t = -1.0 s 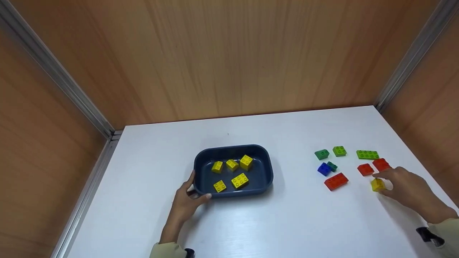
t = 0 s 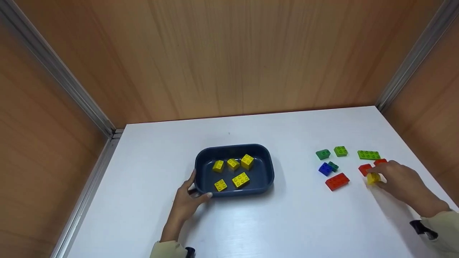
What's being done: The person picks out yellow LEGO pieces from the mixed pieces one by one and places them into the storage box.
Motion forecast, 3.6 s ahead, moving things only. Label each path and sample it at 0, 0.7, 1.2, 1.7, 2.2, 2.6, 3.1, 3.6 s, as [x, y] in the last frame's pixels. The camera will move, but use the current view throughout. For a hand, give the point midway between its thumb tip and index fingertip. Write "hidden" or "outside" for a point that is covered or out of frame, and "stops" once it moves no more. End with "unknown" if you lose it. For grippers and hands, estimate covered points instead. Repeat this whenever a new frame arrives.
yellow LEGO brick: [373, 179] [341, 166] [315, 161] [298, 160] [276, 162] [267, 165] [260, 170] [255, 175]
right hand: [368, 181] [336, 168] [309, 163] [293, 162] [270, 163] [260, 165] [253, 170] [246, 172]

